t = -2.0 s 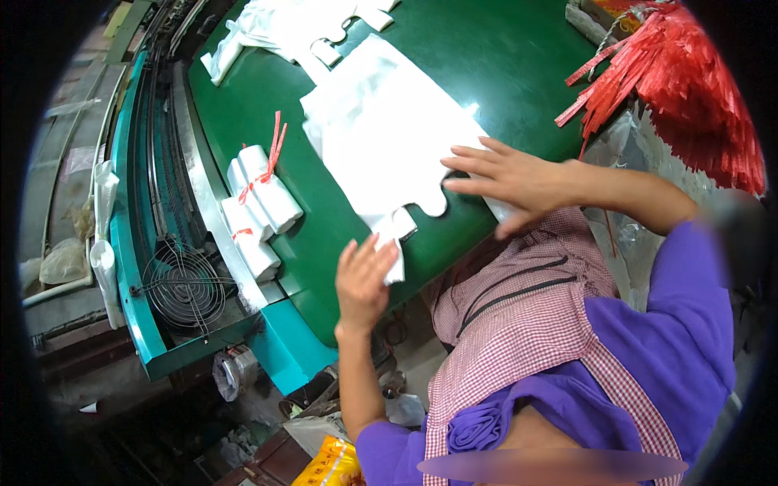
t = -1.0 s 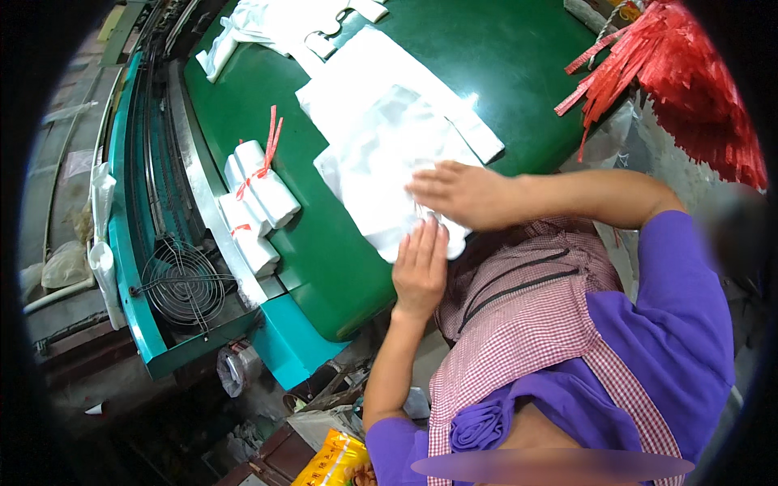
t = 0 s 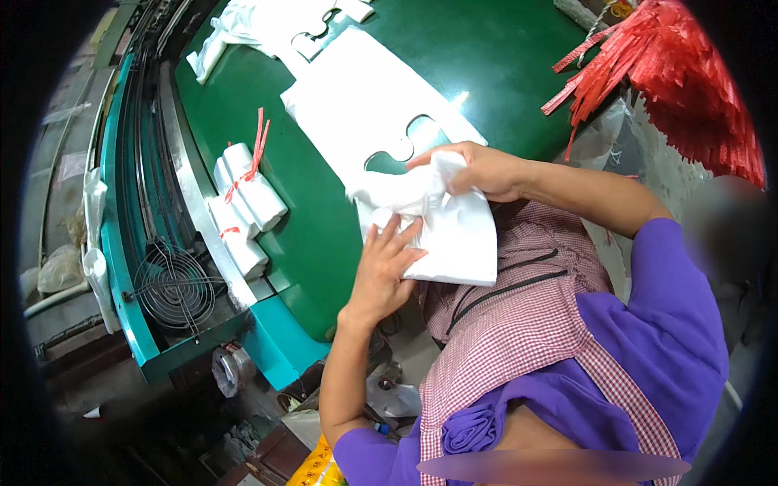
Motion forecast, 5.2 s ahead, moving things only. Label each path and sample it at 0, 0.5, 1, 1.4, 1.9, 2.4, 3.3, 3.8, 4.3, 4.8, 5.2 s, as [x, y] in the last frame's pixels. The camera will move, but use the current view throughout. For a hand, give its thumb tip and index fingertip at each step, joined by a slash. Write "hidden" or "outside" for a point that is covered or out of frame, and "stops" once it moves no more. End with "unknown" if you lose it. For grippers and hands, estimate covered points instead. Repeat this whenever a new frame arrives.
stack of white plastic bags: [432, 225] [433, 207] [428, 202] [449, 217] [461, 281] [403, 224] [435, 200] [439, 208] [420, 236] [261, 159] [260, 163]
stack of white plastic bags: [365, 103] [365, 103] [365, 103] [365, 103] [365, 103] [365, 103] [365, 103] [365, 103] [365, 103] [356, 102] [388, 149]
red plastic tie strip: hidden hidden hidden [571, 135] [522, 166] [436, 251] [380, 167] [397, 199] [381, 232] [262, 168] [259, 163]
left hand: [403, 273]/[423, 250] [409, 237]/[418, 212] [395, 203]/[390, 195] [437, 224]/[427, 205] [445, 289]/[452, 266] [385, 227]/[382, 205] [376, 208]/[378, 213] [411, 230]/[407, 233] [362, 224]/[355, 219] [276, 191]/[249, 170] [424, 286]/[410, 236]
right hand: [443, 188]/[411, 174] [482, 195]/[444, 194] [446, 187]/[444, 167] [558, 152]/[558, 159] [477, 284]/[469, 269] [463, 262]/[451, 260] [428, 241]/[423, 232] [408, 213]/[394, 217] [438, 242]/[413, 230] [388, 156]/[379, 136] [455, 229]/[423, 197]

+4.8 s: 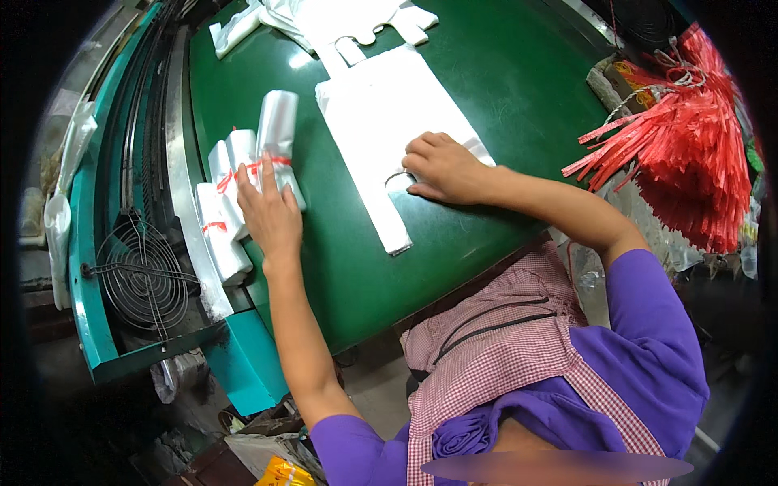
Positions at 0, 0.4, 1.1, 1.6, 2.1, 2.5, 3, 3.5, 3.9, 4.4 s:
stack of white plastic bags: [391, 122] [416, 177] [410, 167] [412, 174] [413, 169] [448, 231] [439, 226] [447, 237] [468, 231] [425, 281]
left hand: [281, 191]/[261, 159] [418, 320]/[417, 268] [422, 219]/[421, 198] [425, 244]/[431, 223] [414, 232]/[411, 205] [410, 270]/[425, 250] [409, 244]/[424, 224] [416, 282]/[414, 259] [431, 254]/[423, 220] [414, 287]/[412, 268]
right hand: [412, 184]/[409, 162] [469, 268]/[447, 232] [464, 225]/[454, 216] [448, 213]/[433, 186] [458, 250]/[444, 213] [472, 191]/[447, 172] [473, 223]/[442, 223] [470, 269]/[466, 241] [486, 206]/[479, 193] [481, 221]/[478, 213]

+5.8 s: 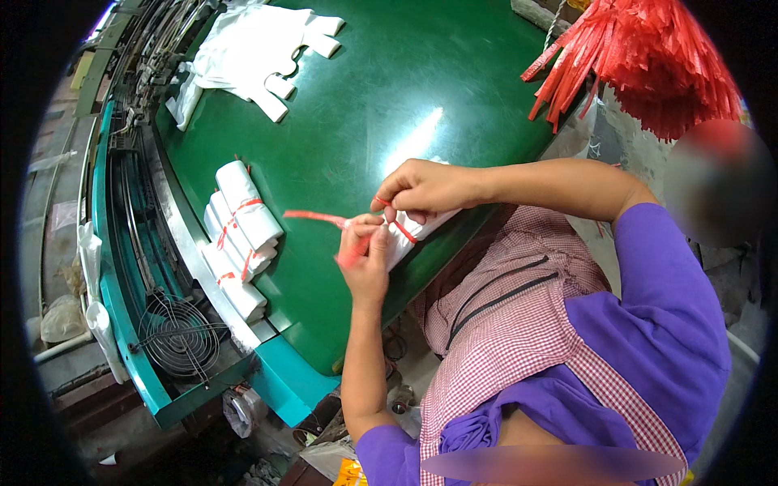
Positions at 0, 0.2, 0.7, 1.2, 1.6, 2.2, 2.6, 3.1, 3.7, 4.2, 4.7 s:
stack of white plastic bags: [407, 225] [400, 223] [334, 185] [248, 185] [244, 180] [250, 183] stops
stack of white plastic bags: [255, 51] [255, 51] [255, 51] [257, 57] [288, 82] [358, 165] [360, 162] [350, 151] [340, 169] [347, 165] [402, 225]
red plastic tie strip: [359, 222] [408, 250] [341, 181] [250, 177] [245, 175] stops
left hand: [390, 230]/[385, 234] [404, 242]/[397, 246] [287, 229]/[280, 221] [284, 211]/[278, 199] [289, 207]/[273, 193] [406, 269]/[410, 242] [381, 269]/[388, 254] [377, 209]/[372, 189] [367, 197]/[359, 190] [372, 214]/[365, 196] [394, 256]/[399, 236]
right hand: [391, 220]/[378, 224] [399, 238]/[394, 231] [359, 197]/[338, 171] [302, 79]/[292, 62] [340, 122]/[342, 102] [370, 172]/[350, 141] [495, 203]/[460, 195] [395, 202]/[400, 191] [393, 214]/[367, 186] [437, 217]/[419, 203] [447, 213]/[418, 220]

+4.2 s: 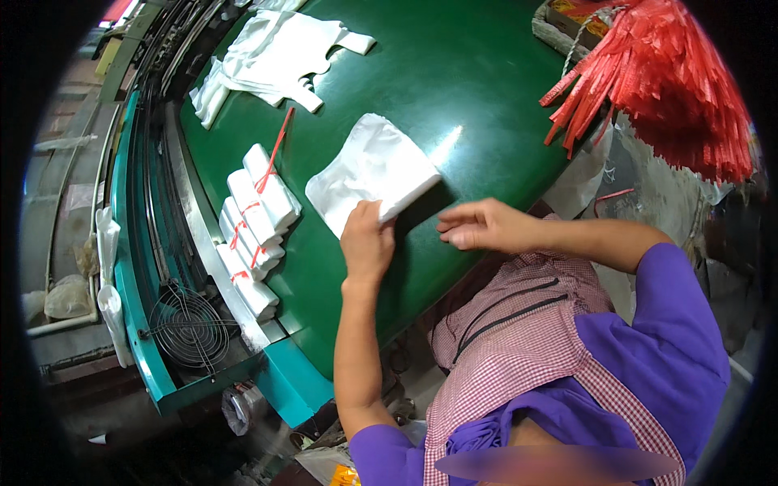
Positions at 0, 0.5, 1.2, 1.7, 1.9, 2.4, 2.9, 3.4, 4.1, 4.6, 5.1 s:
stack of white plastic bags: [372, 174] [419, 236] [437, 246] [438, 237] [447, 238] [422, 284] [420, 268] [438, 276] [425, 245] [428, 254] [423, 268]
red plastic tie strip: hidden hidden hidden hidden hidden hidden [589, 105] [501, 154] [400, 219] [384, 229] [397, 252]
left hand: [391, 223]/[385, 205] [408, 265]/[414, 247] [416, 282]/[418, 254] [392, 247]/[386, 239] [426, 252]/[414, 227] [415, 281]/[410, 269] [408, 273]/[407, 251] [421, 282]/[423, 259] [419, 245]/[417, 224] [408, 239]/[407, 238] [363, 223]/[363, 231]
right hand: [453, 231]/[437, 216] [463, 229]/[435, 233] [464, 252]/[451, 237] [424, 224]/[430, 212] [499, 157]/[496, 158] [563, 122]/[556, 126] [594, 97]/[583, 92] [464, 243]/[453, 237] [423, 238]/[417, 249] [421, 256]/[422, 260] [446, 283]/[444, 268]

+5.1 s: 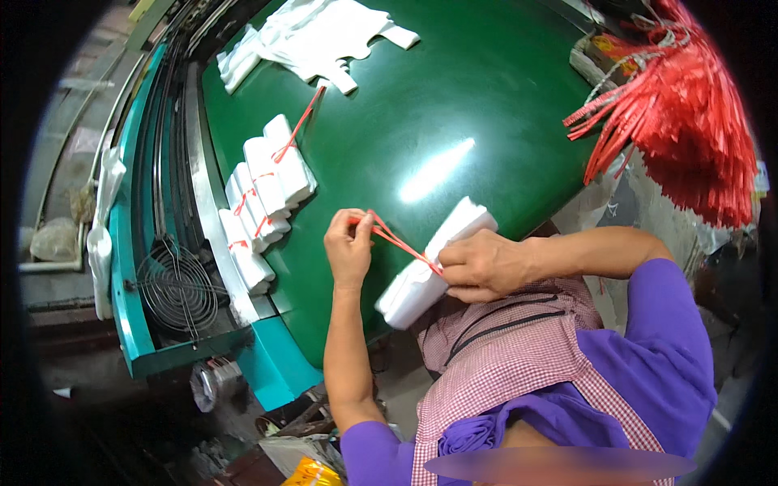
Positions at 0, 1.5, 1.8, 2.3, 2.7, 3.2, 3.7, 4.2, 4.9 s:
stack of white plastic bags: [434, 265] [294, 157] stops
stack of white plastic bags: [326, 30] [406, 159] [418, 170] [425, 166] [423, 181] [410, 165] [439, 214] [436, 205] [471, 204]
red plastic tie strip: [407, 247] [301, 152] stops
left hand: [374, 214]/[373, 222] [425, 283]/[414, 242] [415, 307]/[412, 275] [410, 211]/[410, 206] [434, 261]/[443, 237] [424, 220]/[418, 194] [415, 260]/[425, 238] [409, 229]/[418, 212] [428, 225]/[417, 202]
right hand: [452, 283]/[452, 269] [414, 221]/[393, 195] [448, 242]/[419, 195] [494, 231]/[483, 225] [452, 233]/[448, 221] [439, 223]/[421, 188] [460, 190]/[434, 171] [473, 208]/[446, 208] [488, 171]/[487, 160]

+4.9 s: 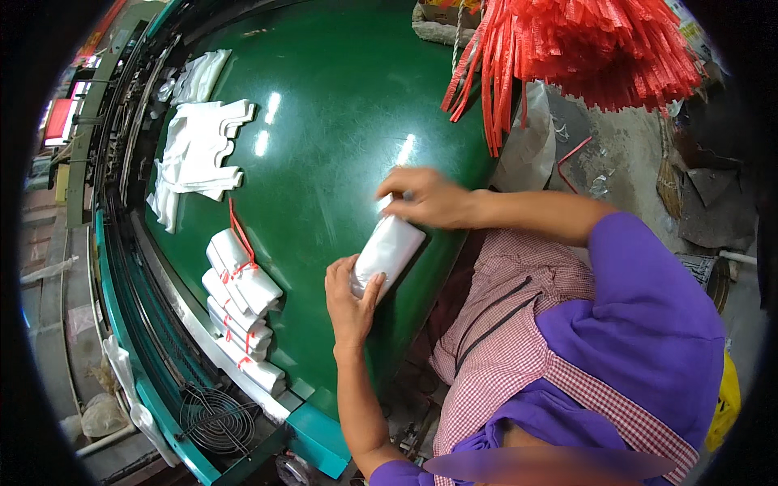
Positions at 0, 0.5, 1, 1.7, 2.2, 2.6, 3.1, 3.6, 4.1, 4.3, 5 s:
stack of white plastic bags: [387, 252] [390, 328] [375, 314] [381, 299] [369, 309] [238, 257] stops
stack of white plastic bags: [198, 143] [198, 143] [198, 143] [198, 143] [198, 143] [198, 143] [233, 143] [268, 192] [345, 250] [345, 260] [350, 256]
stack of white plastic bags: hidden hidden hidden hidden hidden hidden hidden [210, 231] [251, 227] stops
red plastic tie strip: hidden [415, 136] [340, 267] [335, 300] [335, 305] [244, 250] stops
left hand: [373, 275]/[353, 260] [392, 326]/[384, 307] [381, 299]/[373, 273] [358, 296]/[355, 299] [315, 294]/[317, 297] [278, 274]/[259, 266] [279, 270]/[268, 257] [313, 279]/[284, 269] [414, 334]/[407, 320] [388, 297]/[387, 289] [409, 277]/[401, 260]
right hand: [393, 204]/[389, 191] [420, 216]/[414, 209] [392, 316]/[396, 316] [362, 293]/[358, 298] [404, 311]/[380, 306] [267, 243]/[257, 239] [243, 142]/[241, 133] [321, 195]/[317, 188] [476, 227]/[438, 229] [484, 225]/[461, 237] [400, 245]/[369, 228]

